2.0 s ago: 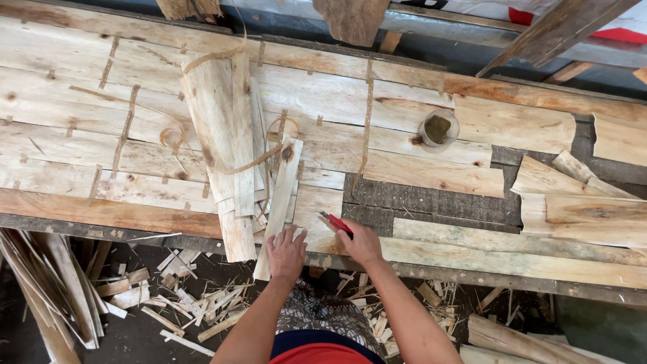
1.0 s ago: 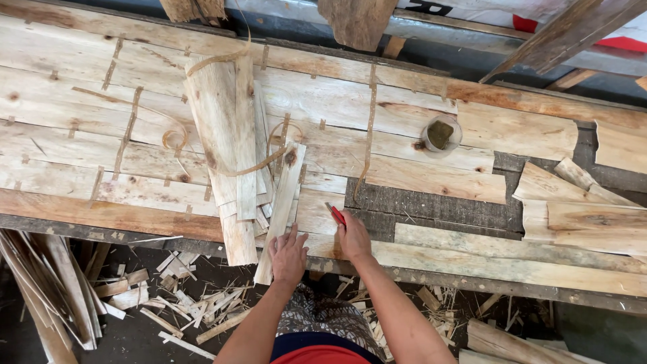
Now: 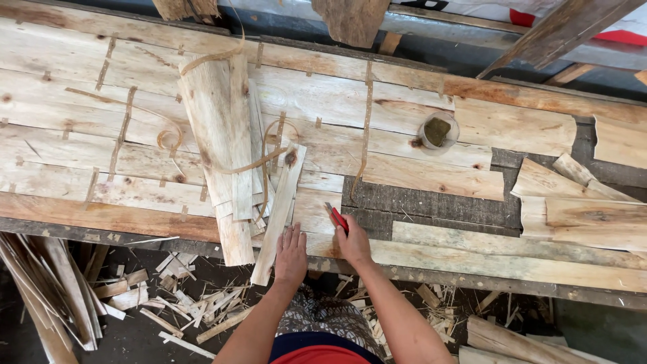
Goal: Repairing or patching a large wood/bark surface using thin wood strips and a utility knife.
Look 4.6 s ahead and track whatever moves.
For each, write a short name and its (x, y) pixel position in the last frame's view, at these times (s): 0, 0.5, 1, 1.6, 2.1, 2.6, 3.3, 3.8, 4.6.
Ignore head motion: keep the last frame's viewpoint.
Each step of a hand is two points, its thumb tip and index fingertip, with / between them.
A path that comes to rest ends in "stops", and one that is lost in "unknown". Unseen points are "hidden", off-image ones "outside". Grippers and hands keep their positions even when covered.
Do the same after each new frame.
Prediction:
red utility knife: (339, 218) (353, 217) (360, 221) (364, 222) (359, 212) (341, 217) (367, 204) (359, 226) (353, 227)
small square veneer patch: (316, 212) (318, 211) (318, 213) (320, 212) (320, 209) (318, 209) (330, 196) (325, 196) (324, 196)
left hand: (302, 249)/(301, 232) (301, 253)/(313, 228) (302, 255)/(314, 228) (303, 256)/(316, 228) (327, 250)/(330, 229) (314, 235)/(307, 212) (330, 234)/(334, 212) (341, 237)/(344, 214) (344, 238)/(344, 213)
right hand: (337, 226)/(341, 217) (353, 226)/(357, 217) (337, 229)/(346, 221) (342, 222)/(344, 216) (360, 225)/(366, 209) (338, 223)/(343, 214) (358, 204)/(361, 202) (358, 231)/(363, 226) (352, 236)/(360, 220)

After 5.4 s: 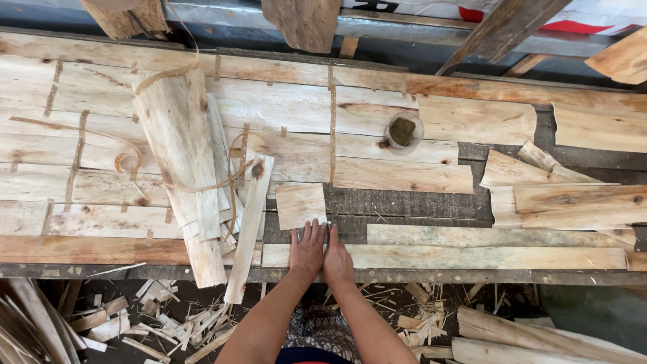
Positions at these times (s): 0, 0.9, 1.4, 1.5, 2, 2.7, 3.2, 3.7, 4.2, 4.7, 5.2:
red utility knife: (329, 234) (328, 233) (328, 233) (327, 234) (329, 238) (328, 234) (328, 235) (328, 235) (330, 235) (356, 231) (365, 239)
right hand: (329, 246)/(338, 224) (327, 247)/(337, 224) (327, 248)/(338, 224) (327, 250)/(338, 225) (329, 251)/(339, 228) (328, 247)/(338, 225) (328, 246)/(338, 225) (327, 250)/(338, 226) (330, 248)/(338, 226) (356, 239)/(362, 225) (333, 223)/(337, 223)

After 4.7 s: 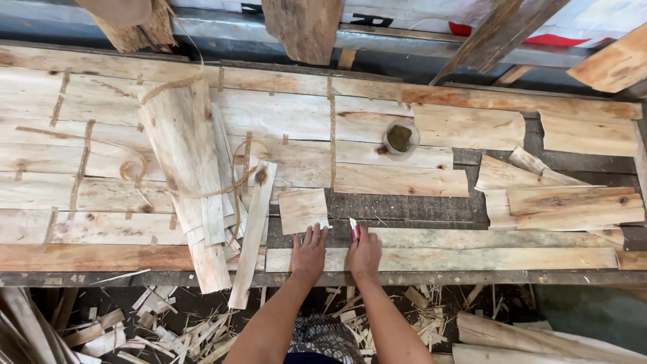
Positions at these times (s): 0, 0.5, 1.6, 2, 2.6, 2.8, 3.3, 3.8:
small square veneer patch: (303, 210) (306, 208) (306, 210) (305, 215) (299, 233) (301, 233) (301, 227) (301, 226)
left hand: (323, 250)/(325, 227) (322, 249)/(323, 225) (296, 226)/(285, 209) (288, 221)/(283, 216) (279, 234)/(276, 225) (281, 237)/(274, 222) (274, 234)/(271, 217) (274, 236)/(273, 218)
right hand: (356, 241)/(360, 228) (332, 226)/(336, 226) (336, 217)/(339, 210) (333, 216)/(335, 216) (323, 232)/(326, 225) (319, 232)/(326, 225) (320, 229)/(325, 221) (324, 227)/(326, 221)

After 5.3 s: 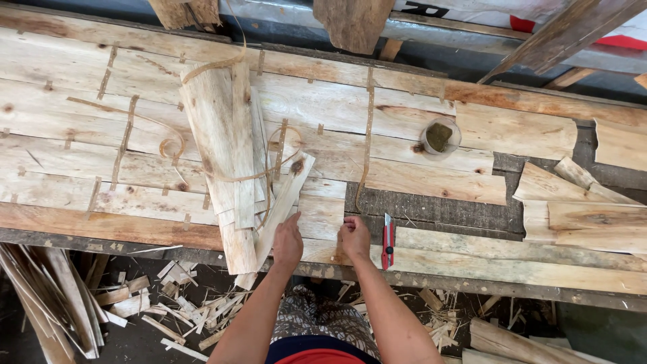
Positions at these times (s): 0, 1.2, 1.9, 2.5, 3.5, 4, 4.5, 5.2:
narrow veneer strip with dark knot: (276, 218) (240, 215) stops
plastic cup with sponge: (440, 138) (440, 138) (440, 138) (440, 138) (440, 138) (430, 142) (411, 149) (411, 149)
long brown paper tape strip: (368, 140) (368, 140) (366, 143) (366, 145) (379, 128) (369, 130) (362, 130) (357, 128)
left hand: (295, 227)/(298, 213) (288, 232)/(288, 217) (290, 231)/(291, 218) (342, 218)/(340, 212) (358, 195)/(350, 200) (351, 197)/(344, 201) stops
right hand: (343, 224)/(345, 219) (347, 224)/(349, 219) (357, 213)/(369, 207) (356, 215)/(355, 217) (409, 185)/(410, 181) (426, 157)/(432, 155) (389, 168)/(391, 166) (350, 173)/(356, 174)

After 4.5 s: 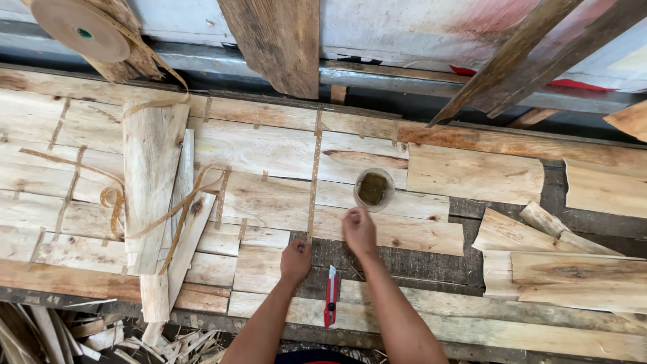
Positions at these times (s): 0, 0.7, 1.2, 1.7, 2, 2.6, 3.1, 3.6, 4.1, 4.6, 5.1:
plastic cup with sponge: (374, 189) (374, 189) (374, 189) (374, 189) (374, 189) (374, 189) (374, 189) (370, 210) stops
short brown paper tape piece: hidden hidden hidden hidden hidden (320, 255) (298, 234) (297, 230) (285, 220) (280, 226) (280, 226)
left hand: (309, 243)/(306, 246) (311, 244)/(308, 246) (310, 245)/(308, 249) (312, 245)/(309, 249) (311, 246)/(307, 251) (335, 270)/(330, 264) (299, 243)/(296, 244) (289, 238)/(293, 233) (298, 239)/(303, 227) (301, 249)/(309, 233) (299, 250)/(309, 227)
right hand: (350, 214)/(353, 211) (312, 216)/(320, 216) (309, 226)/(321, 219) (308, 230)/(322, 219) (309, 228)/(323, 220) (310, 236)/(324, 226) (334, 225)/(343, 228) (361, 228)/(363, 226) (342, 221)/(364, 210) (347, 224)/(358, 213) (315, 244)/(321, 226)

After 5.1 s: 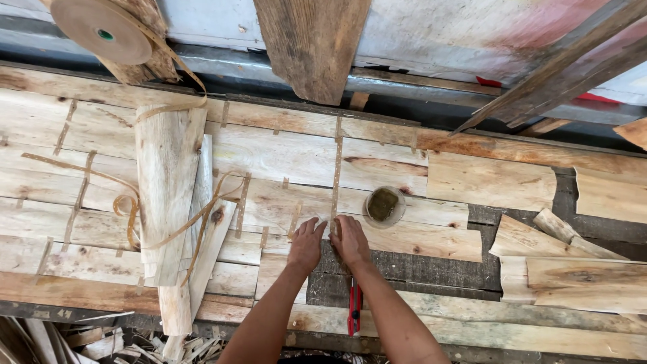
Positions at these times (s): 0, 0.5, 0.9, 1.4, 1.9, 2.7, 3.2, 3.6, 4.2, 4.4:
right hand: (331, 236)/(337, 219) (334, 216)/(342, 209) (342, 222)/(341, 213) (342, 224)/(338, 202) (359, 214)/(380, 207) (340, 234)/(333, 211) (343, 224)/(343, 200) (337, 207)/(346, 209) (333, 219)/(344, 215) (335, 217)/(345, 214)

